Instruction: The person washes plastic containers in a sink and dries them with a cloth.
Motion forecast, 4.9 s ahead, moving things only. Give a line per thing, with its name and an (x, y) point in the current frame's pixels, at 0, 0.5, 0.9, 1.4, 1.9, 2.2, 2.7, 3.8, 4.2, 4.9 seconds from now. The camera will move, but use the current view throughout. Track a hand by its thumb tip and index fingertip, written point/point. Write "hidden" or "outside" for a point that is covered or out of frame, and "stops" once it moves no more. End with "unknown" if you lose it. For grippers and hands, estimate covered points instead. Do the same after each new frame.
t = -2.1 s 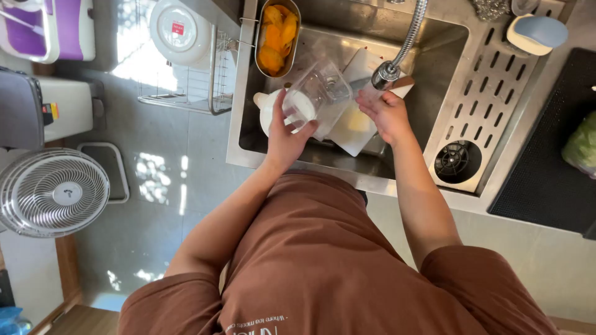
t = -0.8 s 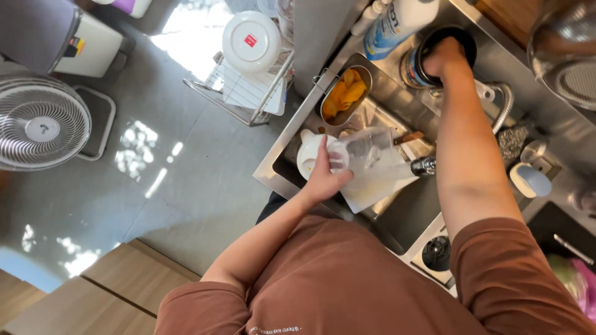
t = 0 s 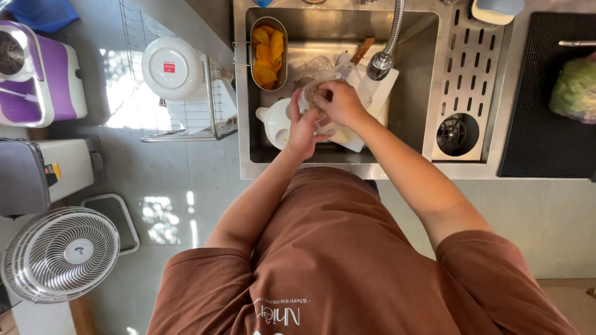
clear plastic container: (335, 98) (345, 106) (359, 112) (365, 116) (376, 100) (364, 106) (365, 114) (354, 121) (352, 117) (349, 110)
brown scrubbing cloth: (317, 96) (345, 105) (368, 112) (360, 116) (365, 109) (357, 117) (366, 112) (358, 105) (354, 102) (362, 109)
left hand: (318, 114)/(300, 90) (342, 115)/(324, 85) (369, 109)/(350, 81) (358, 100)/(354, 87) (362, 96)/(355, 77) (357, 92)/(350, 83) (369, 111)/(362, 85) (346, 105)/(352, 87) (343, 103)/(347, 86) (330, 103)/(334, 75)
right hand: (318, 98)/(324, 89) (338, 126)/(334, 120) (377, 104)/(374, 95) (366, 100)/(357, 105) (366, 99)/(360, 102) (357, 103)/(353, 104) (380, 95)/(366, 94) (353, 108)/(361, 96) (354, 107)/(360, 97) (360, 109)/(365, 103)

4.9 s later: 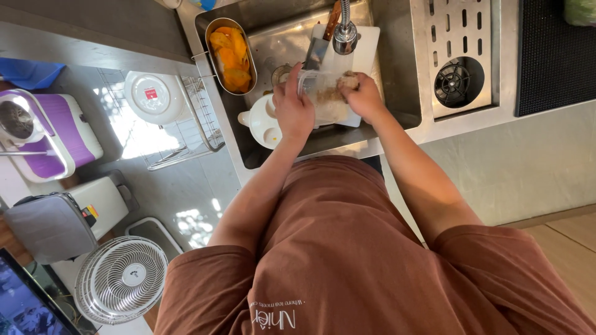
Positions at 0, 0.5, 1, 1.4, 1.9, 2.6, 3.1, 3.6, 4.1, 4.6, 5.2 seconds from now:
clear plastic container: (325, 95) (322, 85) (320, 80) (319, 88) (319, 89) (291, 74) (297, 92) (306, 90) (305, 91) (311, 86) (313, 88)
brown scrubbing cloth: (341, 87) (328, 95) (321, 110) (338, 86) (338, 99) (348, 97) (339, 91) (350, 82) (350, 88) (355, 84) (356, 91)
left hand: (302, 95)/(296, 66) (296, 90)/(294, 62) (299, 111)/(282, 76) (293, 115)/(283, 75) (298, 118)/(287, 79) (269, 109)/(277, 75) (281, 125)/(258, 91) (293, 124)/(269, 94) (288, 126)/(264, 97) (294, 126)/(273, 91) (294, 126)/(274, 89)
right hand: (339, 88)/(344, 80) (330, 92)/(327, 97) (321, 99)/(324, 104) (337, 86)/(346, 82) (341, 89)/(339, 92) (350, 91)/(343, 88) (349, 83)/(340, 81) (343, 78)/(341, 77) (361, 76)/(352, 74) (351, 82)/(350, 75) (356, 87)/(351, 77)

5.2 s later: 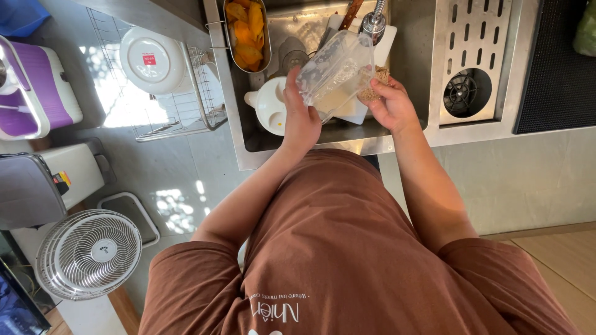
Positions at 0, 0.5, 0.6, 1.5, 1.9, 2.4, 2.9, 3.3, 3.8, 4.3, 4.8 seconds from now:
clear plastic container: (335, 73) (331, 74) (334, 77) (349, 82) (339, 82) (336, 80) (349, 86) (320, 72) (313, 69) (323, 82) (322, 91)
brown scrubbing cloth: (372, 85) (372, 84) (372, 85) (366, 89) (363, 91) (372, 85) (367, 90) (364, 93) (376, 83) (344, 71) (329, 99)
left hand: (308, 111)/(296, 68) (303, 111)/(290, 73) (307, 112)/(294, 72) (319, 119)/(321, 77) (308, 109)/(309, 66) (306, 111)/(298, 69) (311, 116)/(325, 75) (294, 102)/(293, 60) (280, 81)/(274, 65) (299, 83)/(293, 71) (321, 84)/(306, 63)
right hand: (374, 80)/(370, 70) (379, 75)/(369, 70) (367, 82)/(367, 75) (351, 85)/(353, 79) (356, 98)/(362, 83) (356, 90)/(358, 83) (352, 100)/(357, 86) (356, 99)/(364, 90) (359, 96)/(361, 78) (341, 88)/(336, 79) (331, 86)/(324, 81)

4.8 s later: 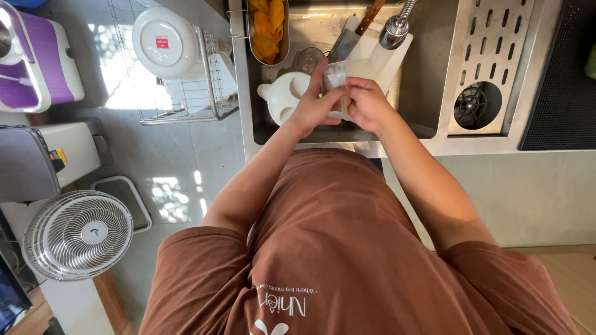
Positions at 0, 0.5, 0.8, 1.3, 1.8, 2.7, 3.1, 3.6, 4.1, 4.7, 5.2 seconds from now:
clear plastic container: (337, 91) (347, 99) (355, 96) (354, 90) (366, 80) (352, 80) (363, 85) (361, 87) (361, 111) (370, 86) (372, 83)
brown scrubbing cloth: (342, 100) (352, 102) (372, 89) (370, 86) (378, 86) (374, 98) (377, 86) (389, 89) (387, 93) (403, 72) (408, 66)
left hand: (338, 84)/(324, 62) (345, 87)/(324, 70) (362, 106)/(331, 61) (351, 61)/(331, 55) (378, 109)/(372, 62) (357, 84)/(325, 65) (364, 122)/(338, 51) (343, 112)/(375, 84) (365, 98)/(352, 94) (366, 98)/(358, 95) (369, 101)/(364, 93)
right hand: (346, 87)/(339, 82) (359, 102)/(349, 87) (375, 86)/(368, 80) (374, 92)/(370, 89) (398, 65)/(381, 78) (375, 100)/(371, 103) (395, 79)/(382, 83) (403, 73)/(387, 79) (396, 77)/(389, 85) (398, 88)/(410, 65) (410, 83)/(407, 67)

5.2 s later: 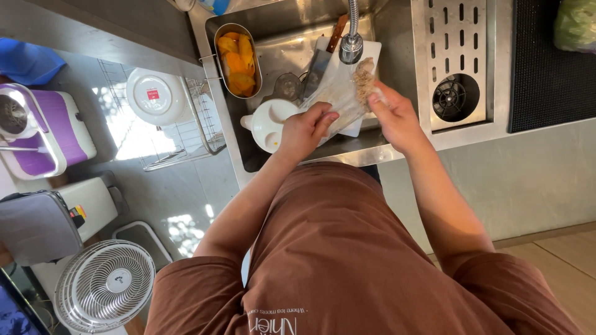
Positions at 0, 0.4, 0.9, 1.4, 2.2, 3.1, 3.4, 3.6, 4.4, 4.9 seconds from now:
clear plastic container: (335, 102) (330, 101) (329, 104) (321, 95) (326, 97) (324, 90) (327, 88) (333, 86) (288, 131) (252, 133)
brown scrubbing cloth: (365, 81) (358, 91) (354, 88) (351, 93) (347, 89) (351, 87) (358, 88) (370, 84) (309, 118) (260, 123)
left hand: (336, 119)/(331, 112) (337, 127)/(331, 119) (337, 125)/(330, 101) (337, 120)/(335, 102) (339, 121)/(341, 101) (337, 117)/(342, 98) (338, 115)/(343, 102) (338, 116)/(347, 102) (306, 141)/(306, 131) (265, 132)/(268, 119)
right hand: (370, 96)/(365, 81) (354, 104)/(356, 87) (351, 102)/(354, 82) (346, 107)/(350, 86) (339, 106)/(345, 78) (346, 103)/(349, 80) (351, 106)/(358, 81) (362, 103)/(374, 76) (311, 132)/(307, 113) (257, 129)/(260, 115)

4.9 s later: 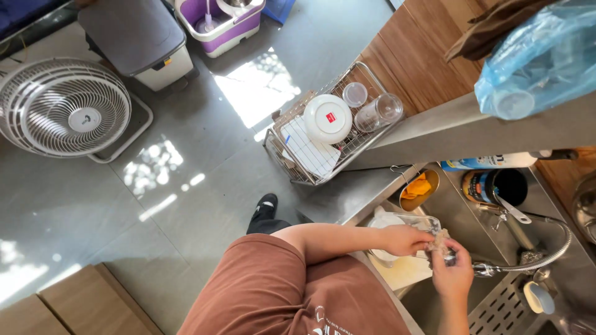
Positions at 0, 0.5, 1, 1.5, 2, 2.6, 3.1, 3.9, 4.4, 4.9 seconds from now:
clear plastic container: (410, 233) (400, 227) (455, 252) (486, 275) (470, 271) (443, 279) (435, 264) (440, 284) stops
brown scrubbing cloth: (441, 244) (436, 243) (476, 271) (509, 280) hidden hidden hidden hidden hidden hidden
left hand: (425, 246)/(432, 243) (420, 248)/(429, 247) (461, 271)/(470, 267) (481, 280)/(486, 273) (468, 264)/(467, 266) (447, 271)/(447, 269) (440, 255)/(443, 250) (449, 269)/(448, 268) (445, 276)/(446, 274) (448, 281)/(449, 278)
right hand: (436, 244)/(445, 241) (435, 249)/(443, 248) (473, 274)/(481, 272) (517, 281)/(524, 279) outside/(588, 264) (468, 332)/(462, 328) (446, 262)/(447, 260) (452, 304)/(453, 292) (468, 278)/(467, 278) (457, 282)/(458, 282)

